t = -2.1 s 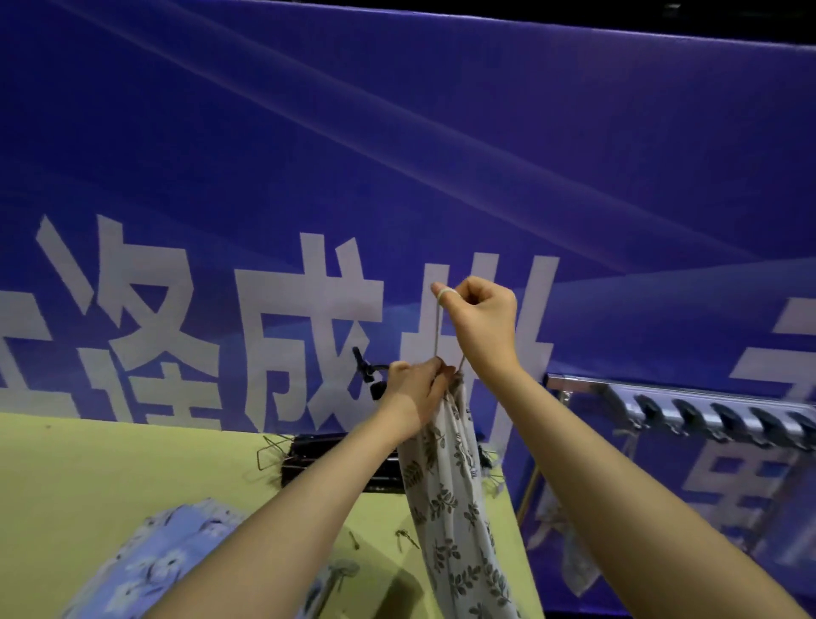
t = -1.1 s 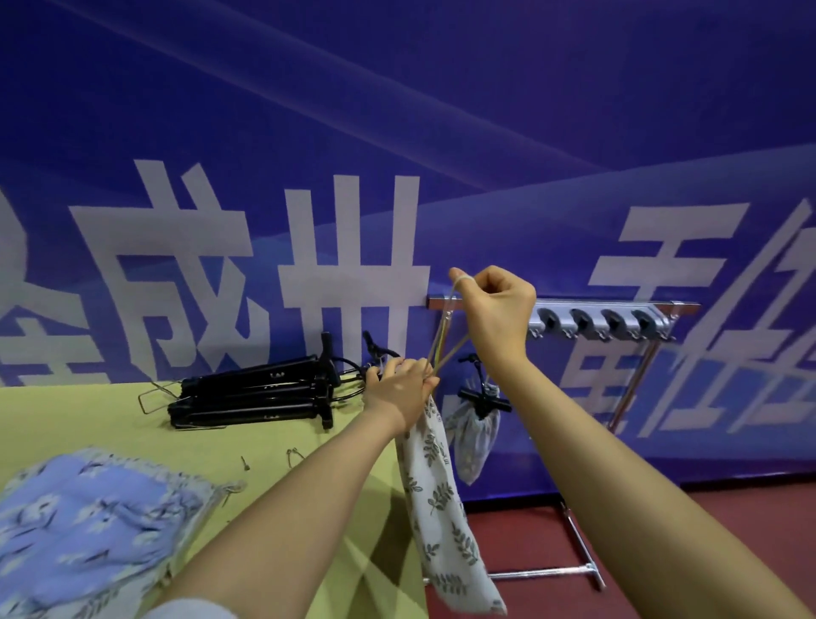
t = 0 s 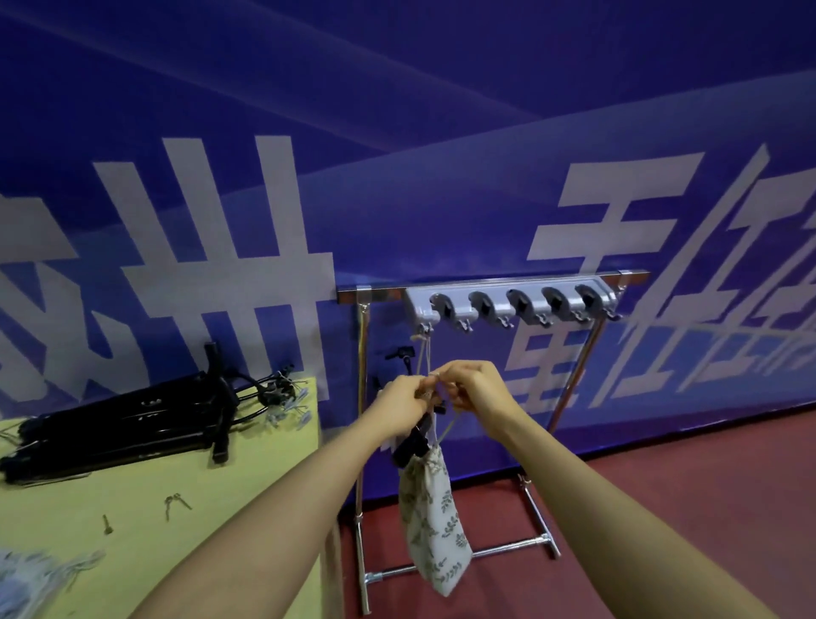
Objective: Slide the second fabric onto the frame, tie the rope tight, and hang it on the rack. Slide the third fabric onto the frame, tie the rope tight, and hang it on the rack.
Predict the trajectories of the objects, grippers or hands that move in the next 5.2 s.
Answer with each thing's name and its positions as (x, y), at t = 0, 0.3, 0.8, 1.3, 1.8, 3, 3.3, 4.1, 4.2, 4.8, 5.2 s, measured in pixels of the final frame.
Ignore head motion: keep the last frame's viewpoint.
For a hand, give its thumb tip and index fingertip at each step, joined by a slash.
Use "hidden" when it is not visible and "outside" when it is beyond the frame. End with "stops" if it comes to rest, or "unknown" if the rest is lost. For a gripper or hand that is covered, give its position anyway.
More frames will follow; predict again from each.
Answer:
white leaf-print drawstring bag: (433, 517) (489, 498) (475, 407) (464, 425) (464, 425) hidden hidden hidden hidden hidden hidden
black hand pump: (411, 447) (452, 435) (463, 398) (458, 411) (458, 411) hidden hidden hidden hidden hidden hidden
blue floral drawstring bag: (23, 587) (23, 587) (23, 587) (23, 587) (23, 587) outside outside outside outside (11, 588) (35, 603)
left hand: (434, 392)/(444, 398) (455, 369)/(463, 376) (457, 331)/(463, 337) (451, 345)/(458, 346) (392, 374)/(403, 372) outside outside outside/(13, 522) outside outside (20, 496)/(42, 482)
right hand: (446, 379)/(431, 384) (477, 349)/(470, 358) (478, 321)/(474, 329) (479, 338)/(474, 344) (435, 365)/(433, 372) (9, 612)/outside (3, 598)/(0, 595) (70, 499)/(75, 494) (67, 493)/(64, 492) (83, 475)/(84, 481) (170, 510)/(192, 497)

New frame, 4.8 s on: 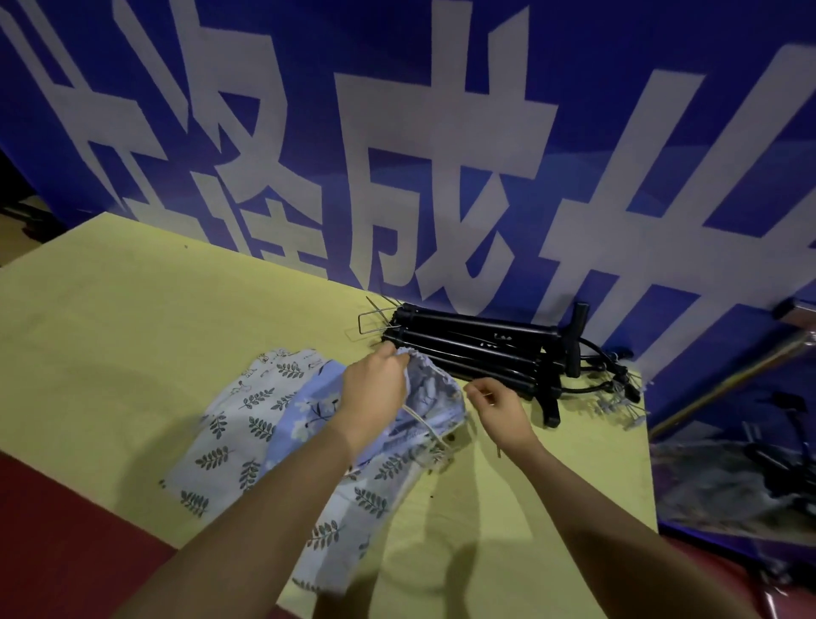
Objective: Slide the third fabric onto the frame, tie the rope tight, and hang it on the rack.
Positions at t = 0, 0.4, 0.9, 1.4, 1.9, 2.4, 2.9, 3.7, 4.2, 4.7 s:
blue floral drawstring bag: (334, 411) (351, 414) (351, 417) (348, 433) (374, 377) (380, 359) (376, 371) (339, 414) (328, 448) (363, 428)
black hand pump: (487, 329) (487, 329) (487, 329) (487, 329) (493, 331) (494, 334) (492, 316) (493, 350) (509, 361) (514, 320)
small metal inflation needle: hidden (500, 442) (470, 421) (433, 375) hidden hidden hidden hidden hidden hidden
left hand: (388, 362)/(402, 344) (430, 388)/(434, 379) (417, 383)/(432, 361) (394, 360)/(406, 339) (400, 320)/(397, 326) (394, 312)/(394, 315) (389, 319)/(395, 311) (390, 326)/(391, 279) (402, 356)/(421, 304) (426, 352)/(413, 323)
right hand: (466, 391)/(462, 394) (495, 446)/(509, 442) (463, 418)/(465, 418) (431, 374)/(430, 377) (468, 340)/(479, 309) (472, 334)/(465, 306) (478, 317)/(479, 289) (471, 363)/(477, 322) (480, 392)/(458, 348) (467, 354)/(467, 322)

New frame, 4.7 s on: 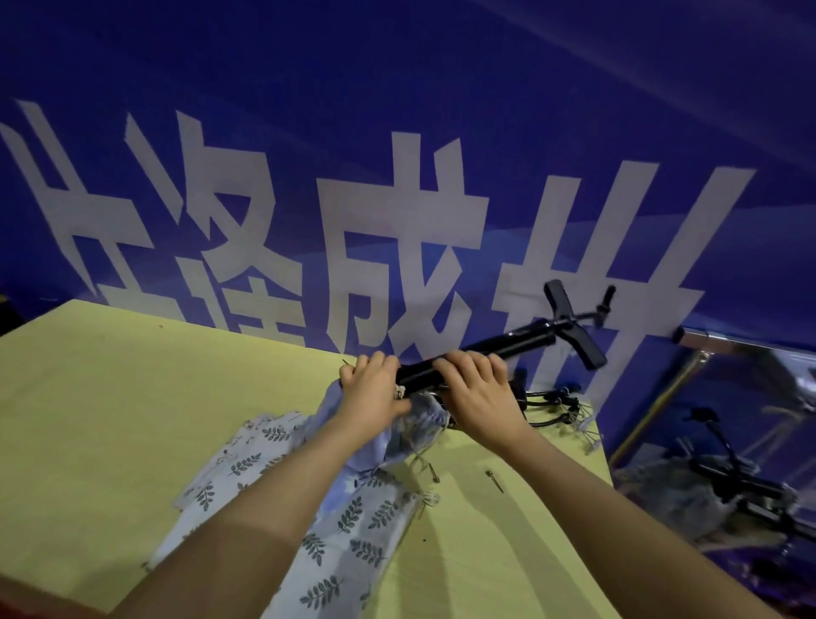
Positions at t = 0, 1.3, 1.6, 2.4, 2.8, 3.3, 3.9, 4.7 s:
blue floral drawstring bag: (370, 449) (386, 446) (386, 438) (389, 411) (386, 417) (388, 427) (395, 427) (394, 423)
black hand pump: (478, 359) (443, 328) (425, 321) (404, 330) (396, 343) (390, 349) (401, 353) (407, 348)
left hand: (409, 393)/(395, 369) (382, 377)/(391, 338) (400, 361)/(401, 323) (385, 370)/(389, 344) (371, 343)/(361, 307) (376, 345)/(385, 289) (390, 334)/(396, 290) (412, 319)/(397, 309)
right hand: (444, 388)/(441, 361) (418, 336)/(425, 327) (397, 340)/(406, 322) (402, 320)/(404, 307) (390, 343)/(395, 327) (401, 377)/(394, 337) (447, 365)/(443, 348) (468, 259)/(464, 266)

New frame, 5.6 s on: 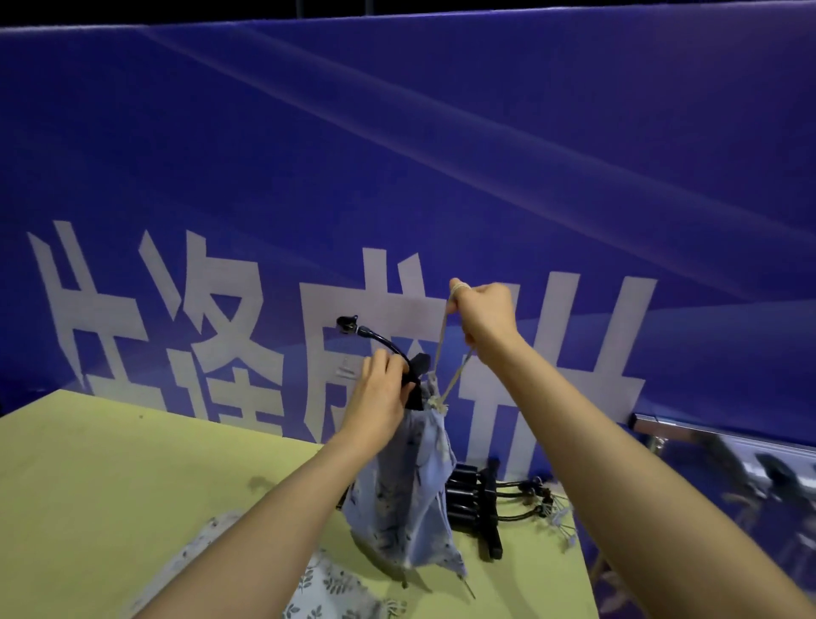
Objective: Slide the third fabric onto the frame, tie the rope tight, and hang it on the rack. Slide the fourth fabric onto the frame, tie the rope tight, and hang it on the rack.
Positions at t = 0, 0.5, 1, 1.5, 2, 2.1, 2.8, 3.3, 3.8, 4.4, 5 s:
blue floral drawstring bag: (405, 491) (560, 554) outside outside outside outside outside outside outside outside outside
black hand pump: (416, 389) (510, 435) (581, 520) outside outside outside outside outside outside outside outside
left hand: (406, 376)/(399, 367) (515, 434)/(500, 424) (633, 539)/(587, 503) outside/(727, 541) outside outside outside outside outside outside (673, 607)/(683, 615)
right hand: (454, 280)/(452, 312) (557, 314)/(528, 308) (669, 392)/(638, 394) outside outside outside outside outside outside outside (717, 608)/outside

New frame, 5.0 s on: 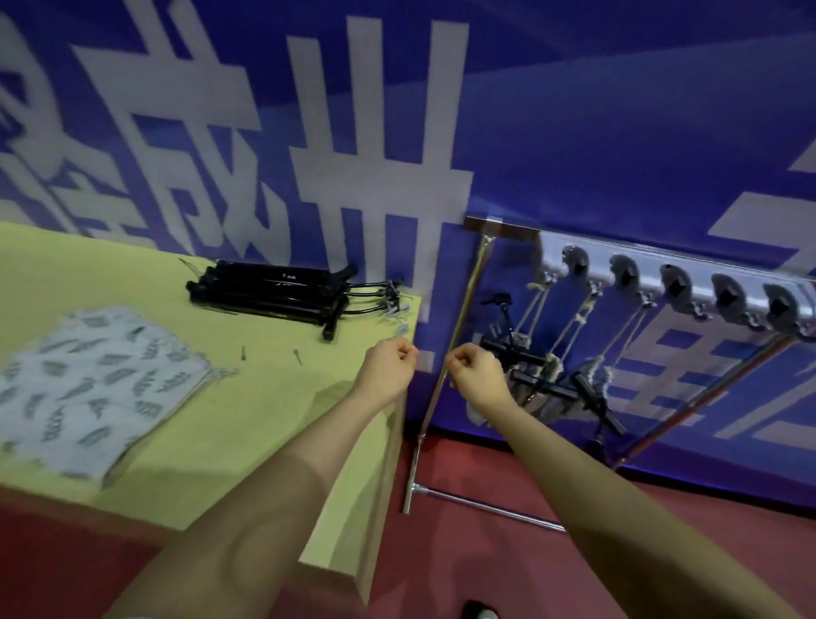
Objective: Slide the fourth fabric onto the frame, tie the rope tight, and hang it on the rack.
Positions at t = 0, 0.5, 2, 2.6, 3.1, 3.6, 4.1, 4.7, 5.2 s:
white leaf-print drawstring bag: (99, 387) (99, 387) (106, 382) (154, 381) (158, 383) (160, 386) (184, 380) (194, 389) (194, 383)
black hand pump: (261, 304) (261, 304) (261, 304) (261, 304) (261, 304) (261, 304) (261, 304) (274, 307) (252, 280)
left hand: (412, 358)/(419, 363) (276, 340)/(284, 336) (150, 358)/(171, 331) (137, 343)/(165, 281) (134, 349)/(171, 287) (125, 317)/(152, 270) (157, 280)/(177, 267) (178, 282)/(189, 276) (162, 282)/(174, 273)
right hand: (452, 359)/(448, 368) (326, 342)/(321, 349) (179, 321)/(178, 323) (222, 367)/(226, 363) (229, 359)/(233, 353) (158, 324)/(156, 322) (239, 284)/(246, 277) (262, 309)/(263, 291) (236, 288)/(251, 262)

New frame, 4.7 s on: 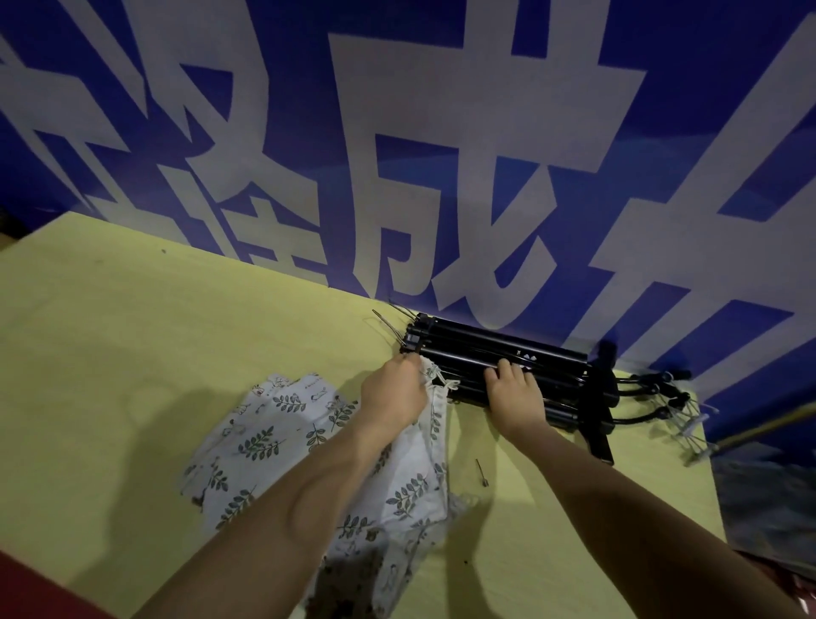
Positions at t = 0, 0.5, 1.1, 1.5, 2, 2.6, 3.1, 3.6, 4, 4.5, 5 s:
white leaf-print drawstring bag: (389, 485) (391, 491) (375, 507) (334, 539) (308, 535) (331, 552) (351, 559) (346, 544) stops
black hand pump: (510, 401) (510, 381) (542, 449) (520, 513) (538, 470) (464, 394) (437, 408) (422, 429) (406, 429) (328, 563) (348, 541)
left hand: (413, 375)/(417, 360) (403, 383)/(408, 362) (396, 426)/(399, 342) (377, 470)/(396, 357) (421, 472)/(418, 430) (408, 447)/(388, 453) (399, 433)/(381, 416) (364, 441)/(395, 366) (382, 400)/(364, 313) (420, 414)/(424, 351) (445, 396)/(413, 375)
right hand: (493, 400)/(489, 371) (485, 386)/(502, 346) (512, 437)/(522, 392) (497, 489)/(490, 440) (478, 461)/(463, 442) (411, 441)/(421, 449) (438, 405)/(426, 374) (421, 398)/(432, 384) (391, 409)/(424, 411) (411, 455)/(400, 419) (484, 260)/(472, 250)

